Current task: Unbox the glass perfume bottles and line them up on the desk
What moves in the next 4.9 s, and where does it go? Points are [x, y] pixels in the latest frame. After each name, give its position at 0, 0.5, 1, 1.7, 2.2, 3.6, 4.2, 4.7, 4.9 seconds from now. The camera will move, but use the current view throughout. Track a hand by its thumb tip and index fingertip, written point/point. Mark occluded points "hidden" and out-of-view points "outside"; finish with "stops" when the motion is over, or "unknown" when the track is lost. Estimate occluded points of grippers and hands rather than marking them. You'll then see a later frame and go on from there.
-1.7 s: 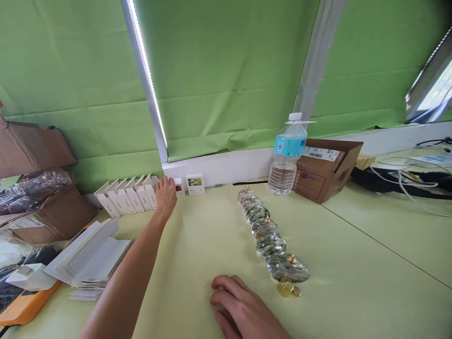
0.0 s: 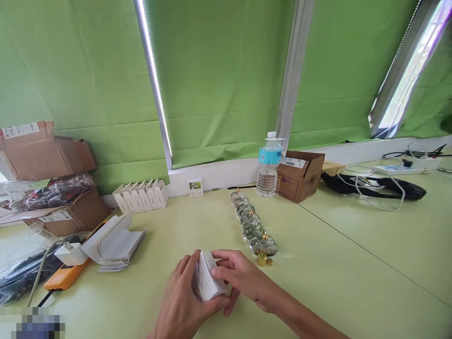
white perfume box with red picture: [208, 277] [213, 286] [202, 278] [208, 284] [204, 287] [204, 294] [198, 286] [184, 284] [180, 282]
white folded paper insert: hidden hidden [211, 267] [216, 274] [214, 278] [218, 286] [215, 273] [206, 273] [203, 271]
left hand: [222, 298]/[206, 257] [224, 313]/[213, 263] [210, 293]/[203, 258] [212, 306]/[209, 263] [214, 308]/[211, 271] [217, 327]/[215, 277] [205, 314]/[204, 262] [198, 302]/[197, 263] [197, 300]/[194, 261]
right hand: [215, 274]/[205, 256] [221, 286]/[215, 285] [216, 265]/[212, 263] [220, 282]/[213, 281] [225, 300]/[222, 301] [208, 300]/[214, 304] [209, 287]/[214, 283] [212, 282]/[212, 275] [213, 277]/[211, 272]

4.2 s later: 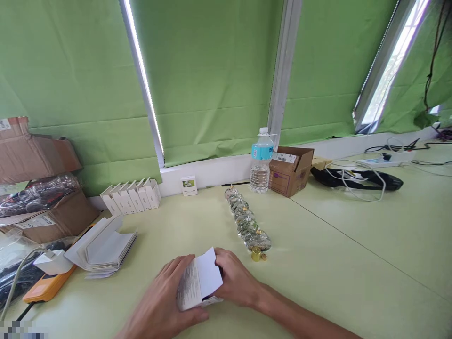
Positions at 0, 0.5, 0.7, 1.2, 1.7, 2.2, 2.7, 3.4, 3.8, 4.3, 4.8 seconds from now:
white perfume box with red picture: [191, 287] [177, 286] [172, 285] [164, 281] [142, 286] stops
round pinkish glass perfume bottle: hidden hidden hidden [209, 259] [208, 257] [210, 293] [208, 294] [202, 293] [200, 281] [202, 283] [203, 283]
gold perfume cap: hidden [216, 266] [217, 263] [220, 252] [225, 247] [223, 272] [223, 268] [225, 252] [224, 272] stops
small gold spray nozzle: hidden hidden hidden hidden hidden hidden hidden [207, 271] [198, 266] [201, 269] [203, 269]
white folded paper insert: [209, 273] [199, 273] [196, 271] [191, 266] [178, 261] [173, 253] stops
left hand: [200, 315]/[198, 261] [193, 303]/[191, 263] [191, 302]/[188, 260] [182, 295]/[178, 256] [178, 278]/[167, 242] [220, 315]/[214, 265] [211, 309]/[215, 264] [200, 303]/[208, 261] [193, 297]/[201, 259] [202, 286]/[209, 266] [207, 289]/[212, 272]
right hand: [204, 287]/[209, 283] [207, 281]/[206, 274] [207, 276]/[205, 272] [214, 262]/[212, 263] [221, 251]/[224, 253] [224, 279]/[223, 281] [217, 280]/[217, 275] [221, 257]/[221, 253] [225, 278]/[225, 274] [203, 281]/[195, 264] [205, 271]/[200, 273]

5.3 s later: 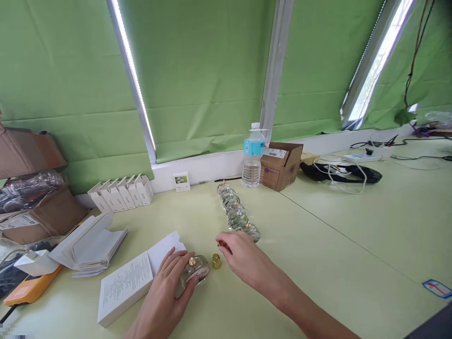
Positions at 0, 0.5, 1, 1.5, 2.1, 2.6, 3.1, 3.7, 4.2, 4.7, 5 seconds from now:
white perfume box with red picture: [127, 286] [127, 286] [127, 286] [127, 286] [127, 286] [127, 286] [121, 281] [122, 280] [132, 275] [145, 274] [148, 276]
round pinkish glass perfume bottle: [195, 271] [192, 261] [196, 216] [201, 199] stops
gold perfume cap: [216, 261] [216, 261] [216, 261] hidden hidden [203, 244] [195, 210] stops
small gold spray nozzle: [218, 244] hidden hidden hidden hidden hidden [219, 259] hidden hidden hidden hidden
white folded paper insert: [164, 250] [164, 250] [164, 250] [164, 250] [164, 250] [164, 250] [154, 252] [158, 249] [164, 249] [178, 246] [181, 249]
left hand: [197, 280]/[198, 258] [194, 268]/[190, 250] [198, 216]/[195, 212] [205, 199]/[196, 189] [157, 241]/[154, 233] [152, 254]/[147, 241] [152, 258]/[145, 243] [156, 266]/[149, 246] [161, 265]/[153, 243] [174, 271]/[163, 241] [177, 270]/[166, 242]
right hand: [226, 246]/[224, 257] [233, 266]/[223, 267] [236, 262]/[224, 254] [218, 265]/[214, 262] [226, 287]/[212, 278] [213, 248]/[206, 249] [204, 219]/[203, 221] [212, 226]/[204, 223] [193, 227]/[196, 239] [194, 223]/[197, 231] [191, 238]/[198, 239]

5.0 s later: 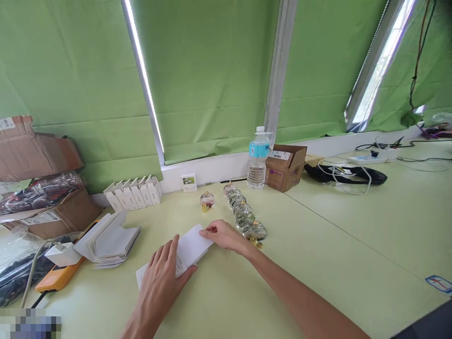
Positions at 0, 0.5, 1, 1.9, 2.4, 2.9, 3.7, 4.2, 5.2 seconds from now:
white perfume box with red picture: [165, 266] [168, 279] stops
white folded paper insert: [194, 243] [204, 217] [181, 239] [171, 237] [97, 228] [110, 230] [110, 230] [109, 229] [115, 231]
left hand: [189, 264]/[179, 237] [192, 260]/[177, 231] [163, 242]/[160, 261] [167, 245]/[159, 228] [98, 238]/[88, 229] [100, 243]/[102, 229] [101, 241]/[101, 229] [125, 243]/[125, 234] [170, 247]/[171, 241]
right hand: [201, 234]/[207, 236] [213, 204]/[214, 214] [201, 215]/[198, 224] [188, 238]/[185, 224] [189, 239]/[185, 234] [189, 243]/[185, 239] [190, 246]/[185, 245] [190, 246]/[185, 245] [181, 276]/[185, 282]

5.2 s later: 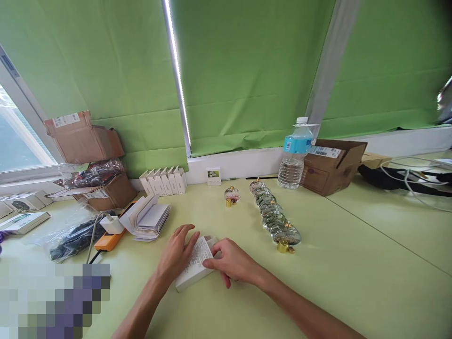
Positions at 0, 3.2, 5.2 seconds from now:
white perfume box with red picture: [196, 262] [184, 181] [184, 181]
white perfume box with green picture: [213, 176] [210, 191] [236, 256]
left hand: [196, 235]/[196, 229] [207, 196]/[202, 191] unknown
right hand: [206, 263]/[210, 269] [213, 250]/[211, 245] [239, 254]/[237, 255]

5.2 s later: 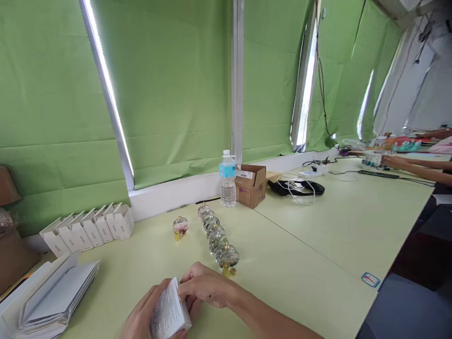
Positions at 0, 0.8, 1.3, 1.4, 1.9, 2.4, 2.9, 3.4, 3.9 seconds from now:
white perfume box with green picture: [169, 312] [163, 306] [163, 307] [162, 308] [163, 307] [161, 306] [162, 309] [162, 312] [164, 320]
right hand: [183, 301]/[180, 304] [176, 281]/[174, 286] [181, 292]/[179, 303] [180, 296]/[180, 303] [180, 306]/[190, 312] [176, 310]/[172, 286] [175, 298]/[175, 279] [175, 311]/[175, 314] [173, 327]/[173, 329]

